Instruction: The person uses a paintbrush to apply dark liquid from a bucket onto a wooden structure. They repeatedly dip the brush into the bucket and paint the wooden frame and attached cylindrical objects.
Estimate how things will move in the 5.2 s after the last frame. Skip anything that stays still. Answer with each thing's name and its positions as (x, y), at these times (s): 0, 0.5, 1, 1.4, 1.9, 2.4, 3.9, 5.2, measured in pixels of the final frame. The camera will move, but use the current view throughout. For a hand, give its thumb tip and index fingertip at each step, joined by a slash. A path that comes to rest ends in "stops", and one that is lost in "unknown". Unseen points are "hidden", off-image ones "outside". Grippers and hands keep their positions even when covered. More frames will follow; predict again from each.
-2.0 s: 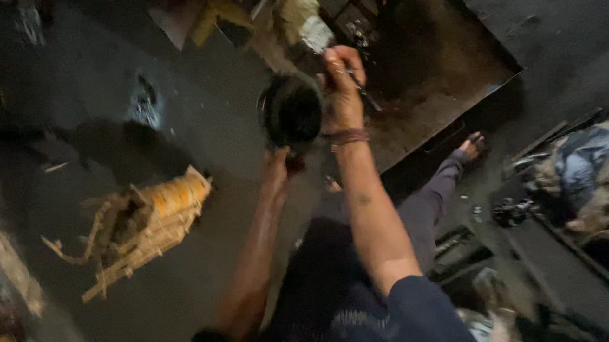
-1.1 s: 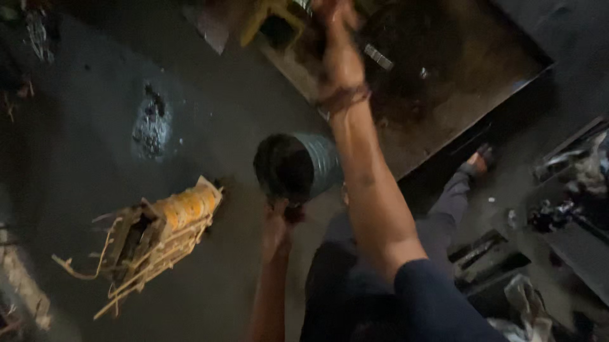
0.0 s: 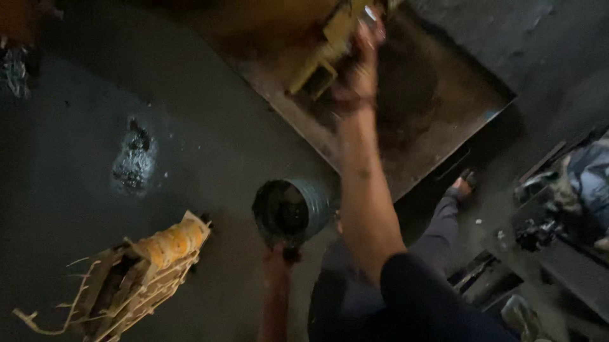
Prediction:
blue-grey metal can: (290, 212) (305, 214) (313, 215) (305, 220) (302, 226) (306, 225) (329, 174) (313, 210)
black-handled paintbrush: (367, 21) (378, 75) (403, 64) (386, 56) (369, 48) hidden (335, 183) (354, 47)
left hand: (282, 237)/(292, 238) (297, 242)/(303, 239) (305, 244)/(313, 243) (303, 249)/(311, 249) (298, 252)/(304, 254) (298, 253)/(302, 251) (325, 202)/(312, 193) (306, 236)/(306, 233)
right hand: (369, 29)/(356, 8) (389, 84)/(370, 54) (408, 80)/(386, 41) (360, 30)/(333, 20) (390, 38)/(371, 18) (366, 24)/(357, 6) (334, 186)/(337, 174) (388, 46)/(369, 56)

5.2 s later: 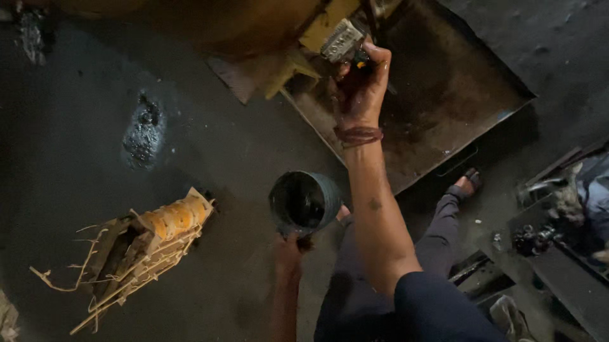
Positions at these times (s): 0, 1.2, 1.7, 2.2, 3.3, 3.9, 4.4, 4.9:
blue-grey metal can: (304, 202) (302, 209) (309, 207) (317, 198) (410, 147) (416, 160) (446, 189) (429, 177)
black-handled paintbrush: (346, 48) (347, 53) (365, 58) (383, 54) (413, 158) outside outside outside
left hand: (296, 228)/(297, 224) (294, 234)/(294, 231) (300, 230)/(299, 227) (304, 227)/(292, 222) (399, 192)/(380, 182) (414, 199)/(407, 199) (461, 230)/(451, 229) (447, 220)/(434, 217)
right hand: (381, 49)/(362, 58) (376, 58)/(353, 50) (374, 66)/(363, 35) (347, 60)/(370, 52) (418, 169)/(408, 150) outside outside outside

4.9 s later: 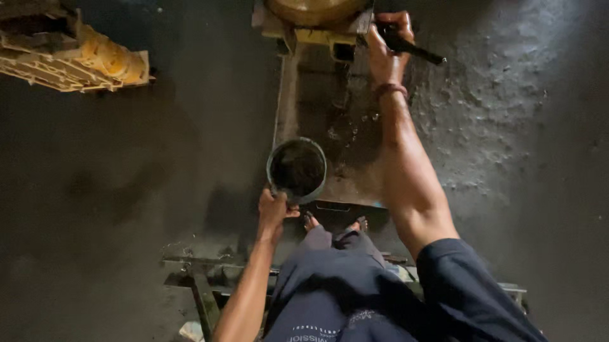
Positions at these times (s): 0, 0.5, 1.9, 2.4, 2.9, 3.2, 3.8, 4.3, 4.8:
blue-grey metal can: (297, 170) (333, 143) (371, 173) (370, 182) (374, 168) (366, 143) (374, 151) (366, 168) (370, 173)
black-handled paintbrush: (398, 44) (332, 147) (360, 28) (373, 7) (395, 19) (386, 141) (384, 36) (371, 46) (357, 58)
left hand: (284, 196)/(280, 193) (319, 173)/(319, 174) (380, 196)/(371, 197) (377, 205)/(365, 205) (380, 187)/(362, 189) (376, 165)/(358, 167) (380, 173)/(367, 172) (375, 191)/(360, 189) (379, 197)/(361, 195)
right hand: (363, 57)/(368, 53) (329, 151)/(325, 137) (366, 0)/(351, 10) (345, 25)/(342, 19) (387, 6)/(382, 8) (386, 142)/(383, 135) (372, 31)/(371, 30) (357, 39)/(364, 36) (346, 45)/(357, 40)

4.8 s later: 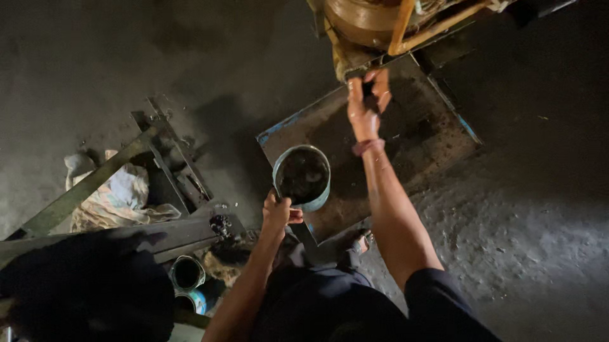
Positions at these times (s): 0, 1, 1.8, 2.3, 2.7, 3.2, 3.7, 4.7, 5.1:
blue-grey metal can: (302, 178) (304, 176) (331, 164) (321, 174) (306, 171) (305, 179) (314, 181) (343, 174) (347, 172)
black-handled paintbrush: (364, 87) (372, 93) (402, 110) (387, 102) (365, 89) (415, 67) (405, 65) (342, 179) (427, 123)
left hand: (286, 196)/(281, 184) (289, 194)/(287, 185) (314, 182)/(308, 177) (307, 189)/(303, 180) (291, 192)/(290, 185) (289, 197)/(283, 193) (298, 197)/(293, 189) (327, 195)/(320, 182) (332, 193)/(327, 189)
right hand: (366, 71)/(376, 75) (366, 79)/(378, 79) (389, 111)/(393, 100) (383, 84)/(390, 83) (350, 75)/(366, 77) (399, 54)/(414, 53) (385, 49)/(397, 52) (340, 184)/(344, 175) (420, 130)/(425, 124)

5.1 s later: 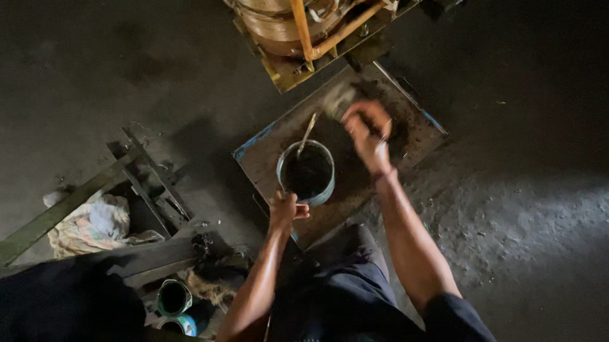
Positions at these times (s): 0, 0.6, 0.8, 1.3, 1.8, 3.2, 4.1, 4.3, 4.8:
blue-grey metal can: (306, 173) (305, 183) (311, 182) (319, 178) (316, 178) (345, 140) (325, 162) (328, 156) (319, 163)
black-handled paintbrush: (353, 114) (386, 54) (400, 34) (365, 40) (357, 39) (393, 78) (394, 58) (350, 147) (347, 106)
left hand: (293, 195)/(290, 192) (299, 204)/(298, 202) (306, 201)/(303, 199) (313, 200)/(308, 196) (311, 201)/(301, 196) (339, 165)/(332, 158) (320, 180)/(309, 174) (325, 178)/(308, 169) (315, 188)/(299, 176)
right hand: (348, 121)/(351, 115) (376, 38)/(386, 36) (385, 17)/(396, 18) (351, 41)/(364, 34) (349, 35)/(358, 29) (388, 85)/(394, 78) (377, 56)/(376, 55) (335, 143)/(335, 138) (339, 106)/(343, 96)

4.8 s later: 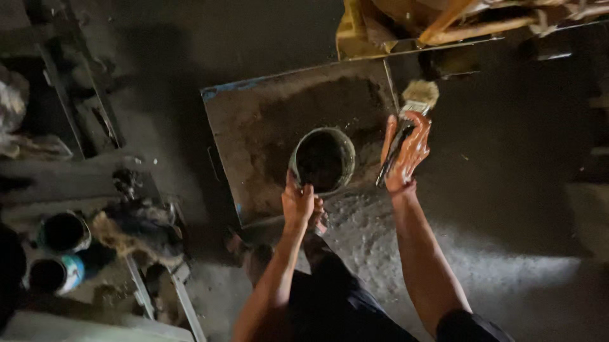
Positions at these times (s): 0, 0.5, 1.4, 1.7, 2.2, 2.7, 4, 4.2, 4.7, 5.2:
blue-grey metal can: (323, 161) (283, 185) (288, 200) (289, 202) (296, 188) (326, 162) (317, 186) (326, 182) (347, 160) (354, 166)
black-handled paintbrush: (405, 126) (393, 98) hidden hidden (399, 106) (332, 162) (411, 119) (424, 112) (364, 159) (450, 103)
left hand: (309, 187)/(293, 165) (272, 208)/(262, 196) (279, 221)/(265, 210) (283, 219)/(267, 209) (286, 211)/(272, 197) (313, 182)/(301, 170) (311, 209)/(305, 204) (319, 203)/(312, 198) (331, 185)/(326, 184) (345, 185)/(335, 177)
right hand: (396, 122)/(408, 114) (411, 78)/(417, 73) (382, 41)/(381, 34) (377, 9)/(376, 0) (394, 106)/(405, 103) (332, 156)/(335, 152) (400, 76)/(391, 69) (434, 109)/(433, 105) (355, 163)/(358, 154) (471, 100)/(451, 96)

